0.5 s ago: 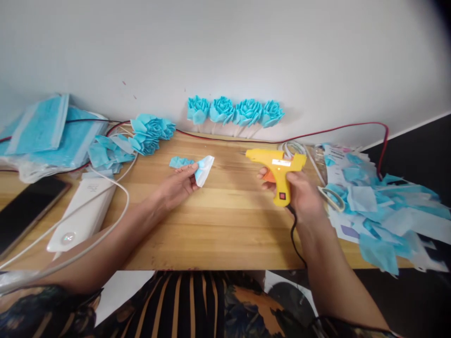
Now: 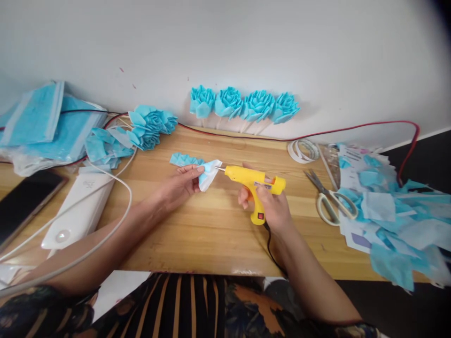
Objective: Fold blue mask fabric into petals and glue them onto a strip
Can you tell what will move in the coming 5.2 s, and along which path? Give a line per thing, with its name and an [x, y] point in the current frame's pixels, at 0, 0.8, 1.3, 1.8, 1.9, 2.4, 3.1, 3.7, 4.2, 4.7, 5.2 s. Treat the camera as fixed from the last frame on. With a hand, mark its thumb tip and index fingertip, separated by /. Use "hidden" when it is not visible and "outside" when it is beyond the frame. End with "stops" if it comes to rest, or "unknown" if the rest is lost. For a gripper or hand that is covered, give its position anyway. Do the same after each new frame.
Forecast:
folded blue and white fabric petal: [209, 174] [210, 177] [207, 170] [208, 167] [208, 167] [208, 167] [202, 164] [213, 177] [213, 178] [215, 179] [212, 184]
yellow hot glue gun: [255, 185] [254, 185] [259, 186] [246, 194] [246, 194] [244, 194] [252, 205] [285, 190] stops
left hand: [208, 168]/[204, 174] [209, 170]/[205, 178] [204, 163]/[200, 169] [205, 162]/[202, 168] [205, 162]/[202, 169] [204, 163]/[199, 173] [198, 159]/[195, 168] [209, 173]/[205, 182] [213, 176]/[207, 185] stops
right hand: [255, 184]/[238, 168] [248, 185]/[236, 168] [255, 191]/[247, 164] [243, 197]/[232, 170] [241, 197]/[231, 169] [235, 198]/[228, 172] [243, 215]/[244, 174] [273, 189]/[272, 163] [218, 172]/[218, 179] [214, 179]/[213, 180] [217, 173]/[219, 178]

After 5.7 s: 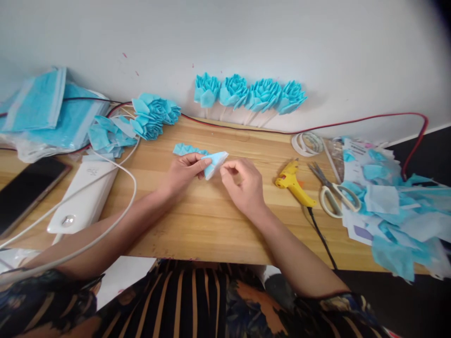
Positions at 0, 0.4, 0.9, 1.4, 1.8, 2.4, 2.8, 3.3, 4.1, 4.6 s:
folded blue and white fabric petal: [215, 163] [215, 164] [216, 164] [217, 164] [219, 168] [224, 164] [228, 162] [229, 161] [231, 162] [223, 169]
left hand: [214, 160]/[208, 169] [215, 162]/[210, 170] [215, 161]/[210, 170] [216, 162]/[210, 172] [218, 166]/[210, 174] [221, 171]/[210, 181] [222, 173]/[216, 177] [221, 173]/[213, 180] [216, 161]/[204, 172] [218, 160]/[212, 169]
right hand: [225, 168]/[223, 176] [217, 172]/[218, 177] [219, 171]/[218, 177] [223, 168]/[223, 174] [219, 167]/[218, 172] [223, 165]/[222, 167] [226, 162]/[225, 164] [227, 163]/[226, 163] [230, 161]/[230, 166] [221, 170]/[220, 171]

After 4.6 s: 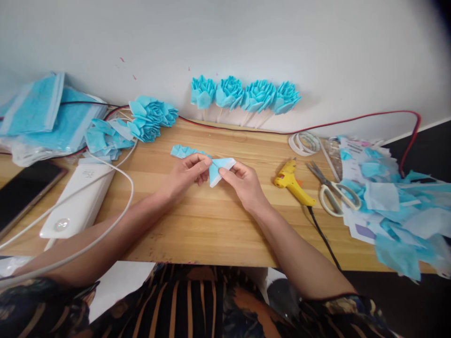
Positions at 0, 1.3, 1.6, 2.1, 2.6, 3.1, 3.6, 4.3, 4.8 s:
left hand: [214, 159]/[209, 169] [218, 169]/[210, 175] [218, 167]/[210, 174] [216, 163]/[211, 172] [217, 167]/[210, 172] [213, 163]/[208, 169] [216, 166]/[211, 170] [221, 175]/[221, 161] [219, 172]/[214, 164]
right hand: [219, 169]/[217, 171] [226, 161]/[225, 171] [225, 161]/[224, 171] [216, 173]/[214, 174] [220, 167]/[222, 178] [232, 157]/[223, 161] [217, 169]/[220, 173] [222, 168]/[221, 169] [219, 170]/[219, 174]

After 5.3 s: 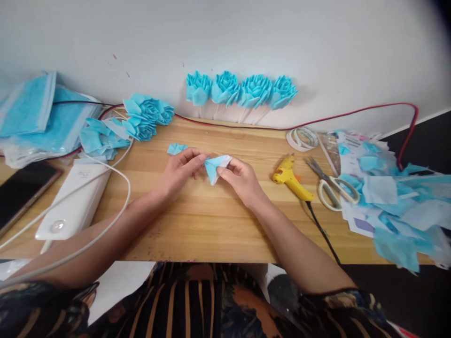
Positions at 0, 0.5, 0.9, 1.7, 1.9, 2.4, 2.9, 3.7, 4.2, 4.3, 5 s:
folded blue and white fabric petal: [216, 167] [211, 164] [211, 167] [199, 152] [198, 152] [200, 153] [211, 163] [211, 163] [215, 165] [216, 167] [217, 170]
left hand: [209, 156]/[208, 159] [211, 163]/[203, 169] [215, 167]/[205, 173] [196, 150]/[186, 159] [197, 150]/[188, 159] [198, 150]/[186, 161] [210, 163]/[198, 167] [210, 163]/[202, 166] [214, 166]/[205, 170] [215, 167]/[206, 170] [215, 162]/[211, 164]
right hand: [217, 169]/[215, 169] [227, 152]/[218, 149] [217, 139]/[207, 130] [224, 163]/[238, 162] [231, 167]/[241, 171] [338, 267]/[342, 307] [289, 305]/[289, 328] [293, 203]/[283, 212] [258, 190]/[260, 159] [238, 177]/[241, 148] [218, 171]/[215, 148]

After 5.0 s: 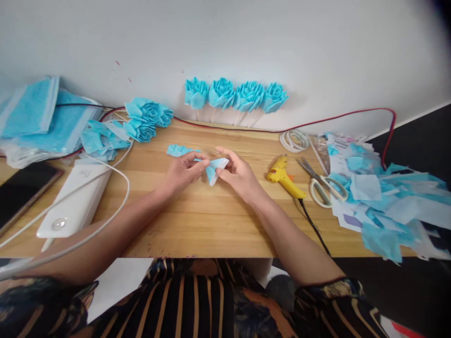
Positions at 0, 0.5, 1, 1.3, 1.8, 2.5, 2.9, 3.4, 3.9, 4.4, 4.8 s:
folded blue and white fabric petal: [215, 169] [214, 171] [210, 162] [208, 163] [210, 161] [210, 161] [210, 159] [212, 164] [217, 168] [214, 169] [216, 174]
yellow hot glue gun: [282, 177] [282, 177] [282, 177] [281, 174] [295, 163] [265, 176] stops
left hand: [213, 161]/[209, 164] [214, 169]/[207, 174] [209, 161]/[201, 169] [207, 160]/[203, 167] [210, 160]/[204, 164] [210, 160]/[206, 165] [210, 162]/[207, 164] [214, 165]/[209, 170] [216, 164]/[212, 169] [216, 169]/[208, 175] [219, 173]/[209, 178]
right hand: [215, 170]/[213, 149] [215, 172]/[214, 147] [287, 179]/[292, 154] [286, 187]/[283, 165] [295, 174]/[292, 147] [217, 175]/[217, 169] [216, 167]/[214, 168] [214, 168]/[218, 152] [217, 170]/[218, 148] [220, 165]/[221, 145] [222, 163]/[223, 144]

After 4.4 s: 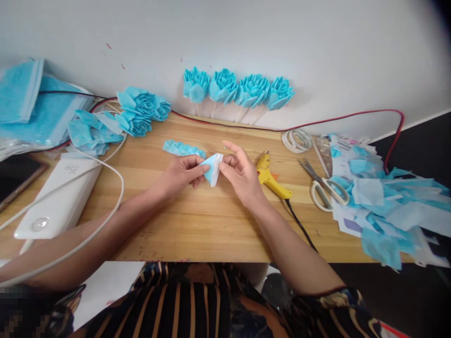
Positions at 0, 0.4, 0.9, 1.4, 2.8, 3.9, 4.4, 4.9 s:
folded blue and white fabric petal: [212, 168] [213, 173] [205, 157] stops
left hand: [214, 168]/[205, 174] [217, 172]/[206, 178] [205, 156]/[200, 161] stops
right hand: [218, 164]/[220, 143] [221, 162]/[222, 141] [223, 166]/[218, 152] [225, 158]/[224, 154] [230, 154]/[229, 163] [239, 124]/[246, 144] [232, 139]/[230, 135] [240, 116]/[229, 141]

